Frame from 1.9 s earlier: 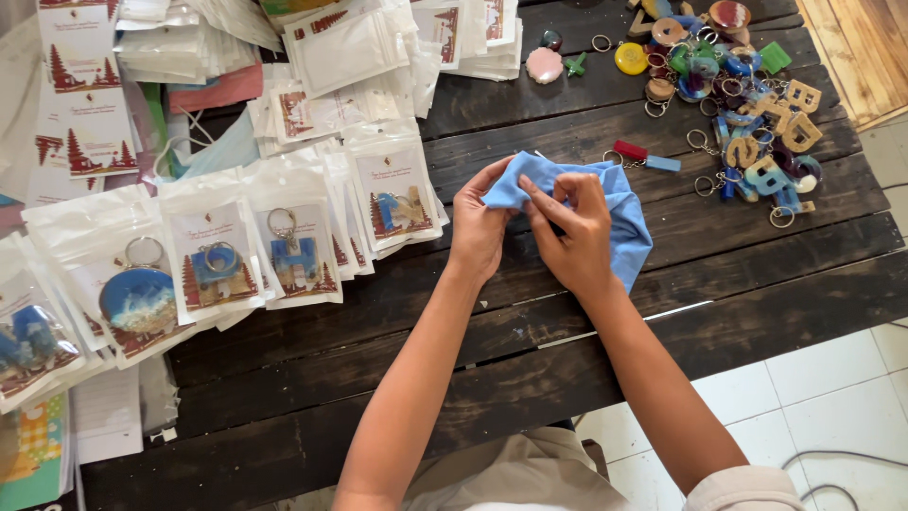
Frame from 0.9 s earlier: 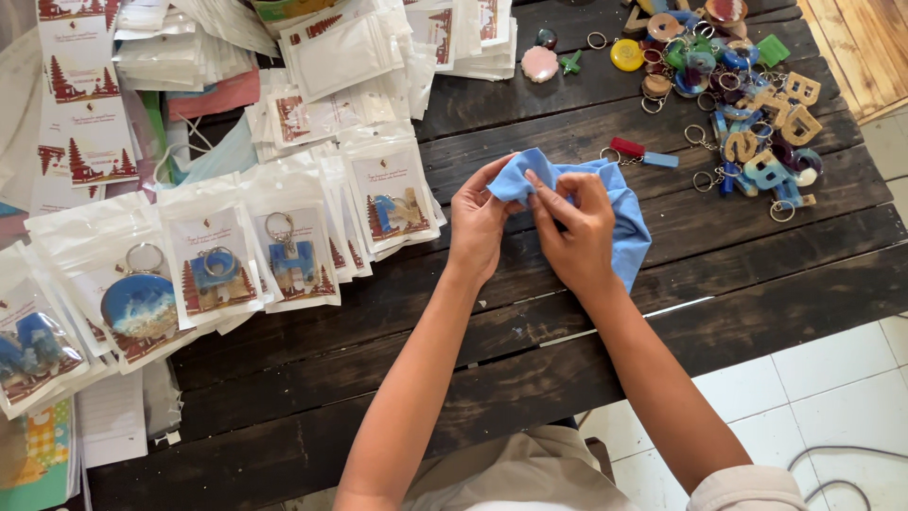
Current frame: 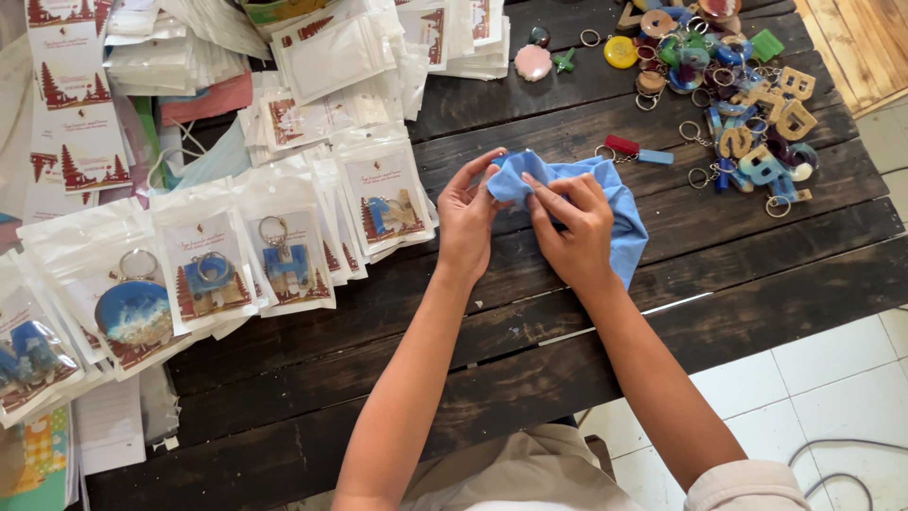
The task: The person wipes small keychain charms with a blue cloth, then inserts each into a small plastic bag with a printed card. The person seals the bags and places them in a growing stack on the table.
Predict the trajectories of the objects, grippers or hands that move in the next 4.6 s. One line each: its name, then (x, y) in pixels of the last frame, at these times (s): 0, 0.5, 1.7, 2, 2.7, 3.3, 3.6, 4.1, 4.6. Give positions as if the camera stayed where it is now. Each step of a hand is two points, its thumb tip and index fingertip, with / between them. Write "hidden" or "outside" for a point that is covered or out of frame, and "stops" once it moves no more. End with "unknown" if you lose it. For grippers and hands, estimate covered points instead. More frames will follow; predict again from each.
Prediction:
blue cloth: (602, 203) (601, 202) (604, 200) (651, 170) (642, 169) stops
blue number 5 keychain: hidden hidden (501, 168) (500, 165) (501, 183) (493, 184) (498, 177) (524, 205) hidden
small plastic bag with printed card: (335, 54) (335, 54) (335, 54) (335, 54) (335, 54) (337, 41) (492, 30) (541, 219) (516, 233)
left hand: (495, 169)/(497, 150) (497, 170)/(497, 148) (489, 166)/(489, 141) (492, 174)/(487, 139) (492, 168)/(500, 173) (506, 177)/(498, 168) (499, 170)/(511, 156) (553, 239)/(539, 152) (461, 183)/(555, 198)
right hand: (529, 192)/(523, 175) (529, 194)/(522, 178) (563, 178)/(552, 186) (714, 144)/(755, 120) (477, 50)/(469, 50) (386, 35)/(392, 53) (564, 17)/(572, 33) (548, 191)/(568, 227) (550, 200)/(555, 224)

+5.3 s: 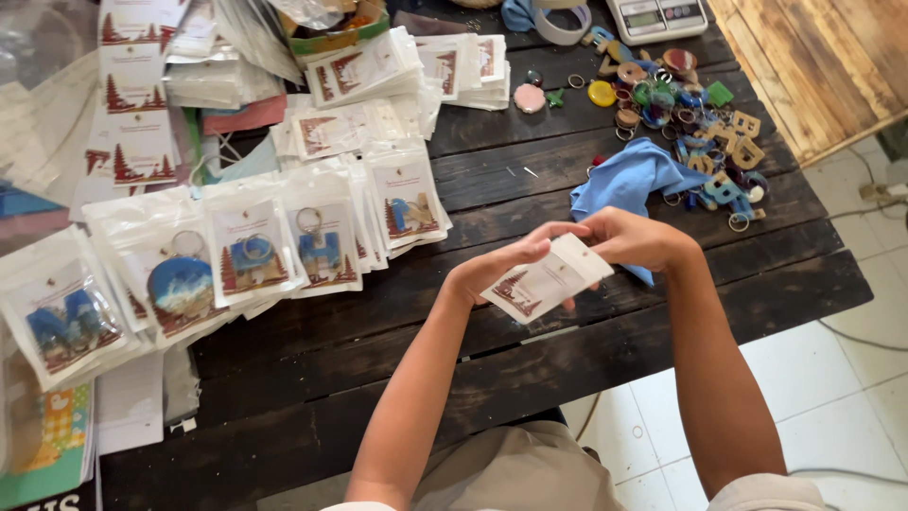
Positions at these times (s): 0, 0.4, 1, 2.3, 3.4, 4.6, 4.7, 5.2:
blue number 5 keychain: hidden (591, 254) (599, 258) (573, 262) (530, 211) (520, 255) (520, 255) (513, 264)
small plastic bag with printed card: (548, 278) (535, 284) (534, 288) (511, 241) (507, 247) (514, 256) stops
left hand: (544, 244)/(586, 231) (551, 238)/(571, 235) (552, 234)/(583, 266) (500, 209)/(517, 178) (501, 210)/(524, 183) (503, 220)/(541, 200) stops
right hand: (574, 268)/(571, 266) (570, 275)/(569, 272) (578, 280)/(573, 272) (586, 263)/(581, 250) (544, 202)/(535, 187) (557, 211)/(547, 194) (556, 212)/(543, 192) (547, 200)/(528, 201)

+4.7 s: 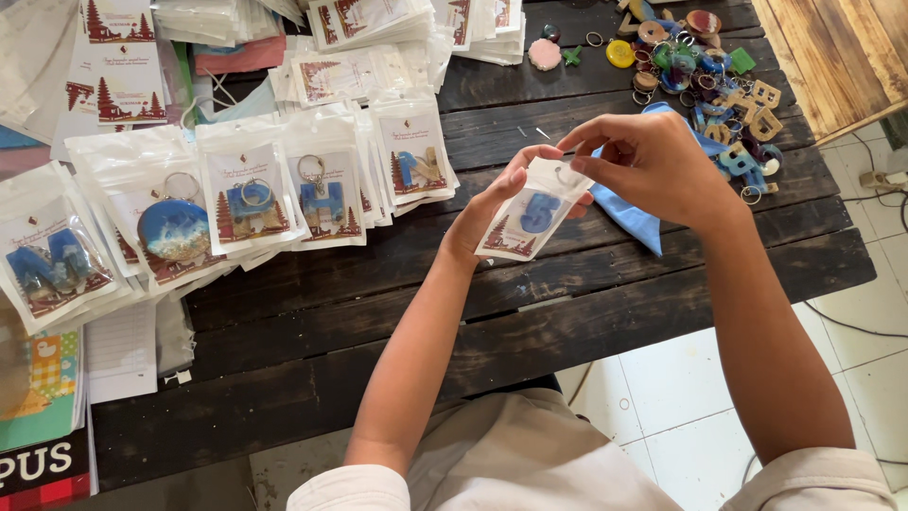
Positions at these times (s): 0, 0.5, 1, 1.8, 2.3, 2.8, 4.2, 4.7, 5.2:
blue number 5 keychain: (538, 212) (530, 220) (529, 220) (527, 236) (527, 226) (521, 191) (522, 192) (532, 192) (498, 133)
small plastic bag with printed card: (533, 210) (533, 209) (531, 209) (530, 217) (528, 205) (514, 170) (517, 170) (527, 171) (494, 106)
left hand: (524, 173)/(562, 155) (522, 173)/(560, 155) (520, 169)/(556, 152) (528, 173)/(555, 148) (524, 159)/(558, 146) (488, 124)/(512, 126) (482, 144)/(509, 152) (472, 132)/(506, 154) (578, 251)/(585, 273)
right hand: (579, 166)/(566, 144) (572, 152)/(551, 153) (560, 156)/(538, 147) (544, 172)/(512, 163) (564, 164)/(531, 139) (547, 133)/(536, 127) (550, 127)/(536, 147) (546, 154)/(545, 159) (523, 84)/(522, 94)

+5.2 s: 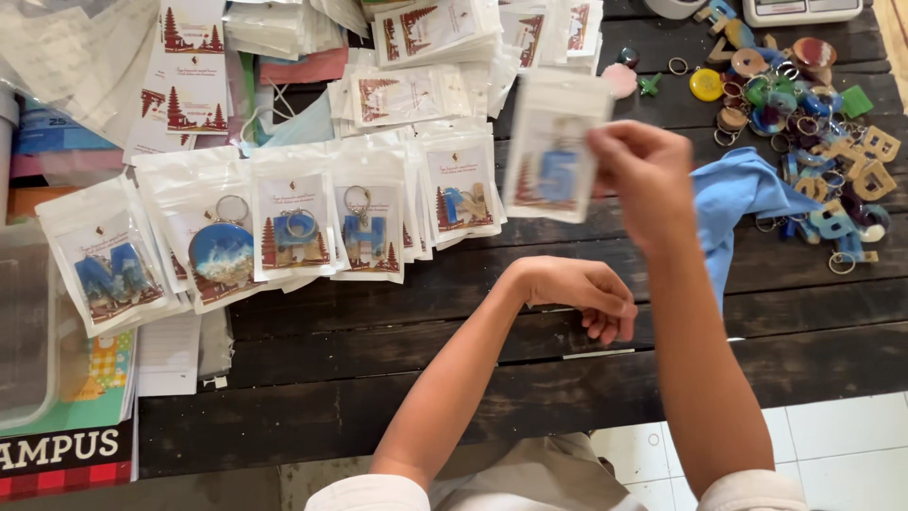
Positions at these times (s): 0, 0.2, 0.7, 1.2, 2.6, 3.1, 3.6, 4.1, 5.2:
blue number 5 keychain: (556, 175) (485, 184) (467, 184) (459, 195) stops
small plastic bag with printed card: (556, 146) (480, 160) (461, 170) (453, 178) stops
grey-blue and purple letter keychain: hidden hidden (761, 118) (761, 118) (761, 118) (772, 118) (782, 119) (770, 112) (626, 185)
left hand: (628, 312)/(632, 336) (627, 322)/(622, 338) (625, 321)/(618, 327) (613, 325)/(613, 326) (624, 313)/(624, 332) (636, 312)/(620, 334) (636, 314)/(621, 337) (640, 312)/(624, 335) (595, 184)/(603, 189)
right hand: (592, 129)/(589, 139) (510, 143)/(511, 142) (488, 149)/(494, 154) (475, 156)/(490, 178) (670, 116)/(659, 138) (779, 106)/(763, 118) (759, 126)/(790, 103) (736, 118)/(776, 83) (633, 189)/(633, 175)

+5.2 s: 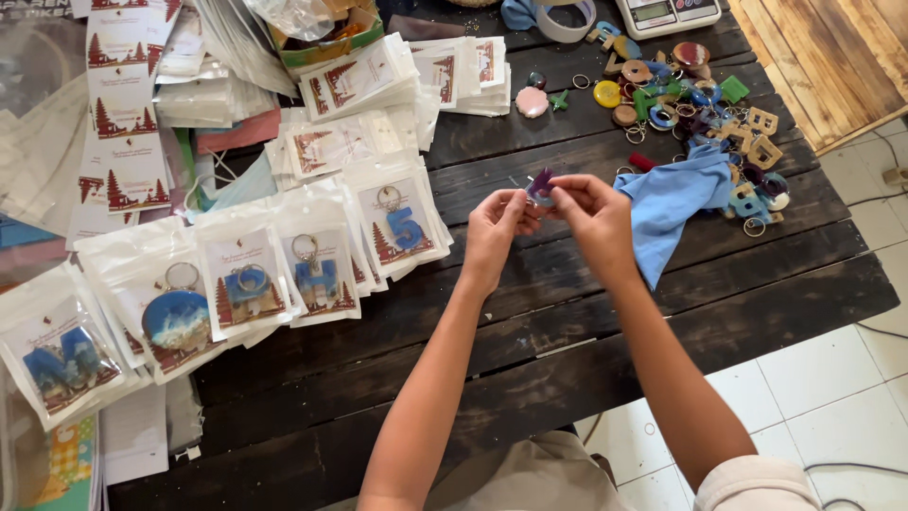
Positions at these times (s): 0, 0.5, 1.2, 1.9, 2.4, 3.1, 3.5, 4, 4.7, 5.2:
blue cloth: (667, 202) (667, 202) (667, 202) (630, 188) (579, 180) (591, 184) (593, 192) (602, 205) (574, 227) (569, 233)
grey-blue and purple letter keychain: (539, 187) (534, 207) (502, 197) (523, 186) (520, 187) (516, 189) (516, 193) hidden hidden (521, 260)
left hand: (523, 193)/(533, 196) (526, 204)/(525, 189) (515, 197)/(513, 181) (520, 199)/(511, 169) (503, 196)/(507, 180) (493, 196)/(495, 178) (487, 199)/(490, 180) (505, 211)/(512, 201) (513, 245)/(517, 232) (506, 242)/(509, 229)
right hand: (556, 191)/(554, 180) (559, 218)/(546, 215) (586, 136)/(586, 128) (602, 200)/(595, 192) (516, 205)/(510, 185) (523, 219)/(518, 218) (514, 219)/(507, 206) (523, 217)/(518, 196) (518, 240)/(518, 226) (522, 253)/(521, 223)

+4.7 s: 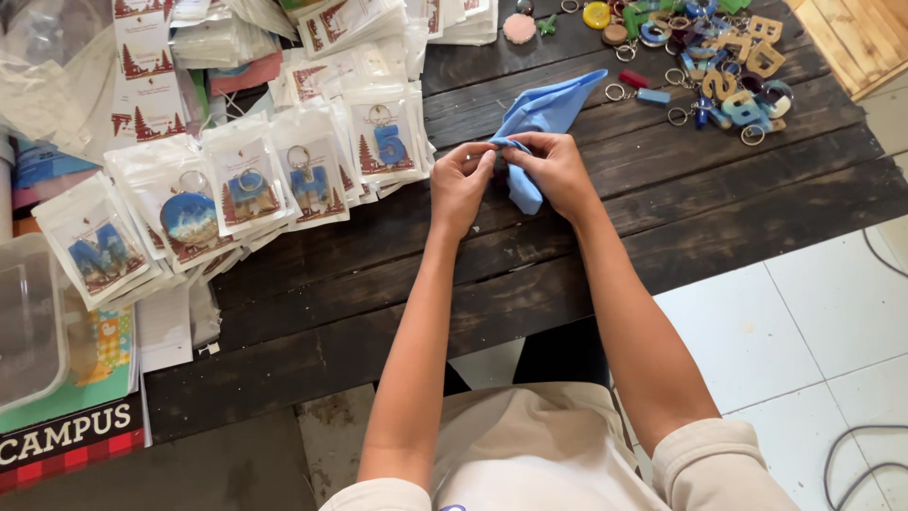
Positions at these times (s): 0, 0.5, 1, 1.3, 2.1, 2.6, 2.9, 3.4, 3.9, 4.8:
blue cloth: (543, 121) (538, 126) (531, 126) (530, 124) (527, 126) (529, 122) (566, 93) (574, 61) stops
small plastic bag with printed card: (423, 8) (423, 8) (423, 8) (423, 8) (423, 8) (423, 8) (423, 8) (423, 8) (439, 13) (471, 109)
left hand: (494, 155)/(498, 144) (487, 153)/(490, 141) (485, 152)/(489, 140) (486, 152)/(491, 139) (486, 152)/(491, 137) (485, 146)/(491, 131) (484, 145)/(490, 136) (481, 146)/(492, 138) (472, 144)/(484, 135) (450, 87)/(483, 80)
right hand: (498, 149)/(498, 137) (500, 159)/(499, 132) (499, 172)/(502, 137) (496, 170)/(501, 142) (495, 139)/(498, 141) (504, 155)/(502, 137) (580, 83)/(594, 63) (458, 35)/(457, 53) (462, 31)/(461, 44) (499, 150)/(490, 178)

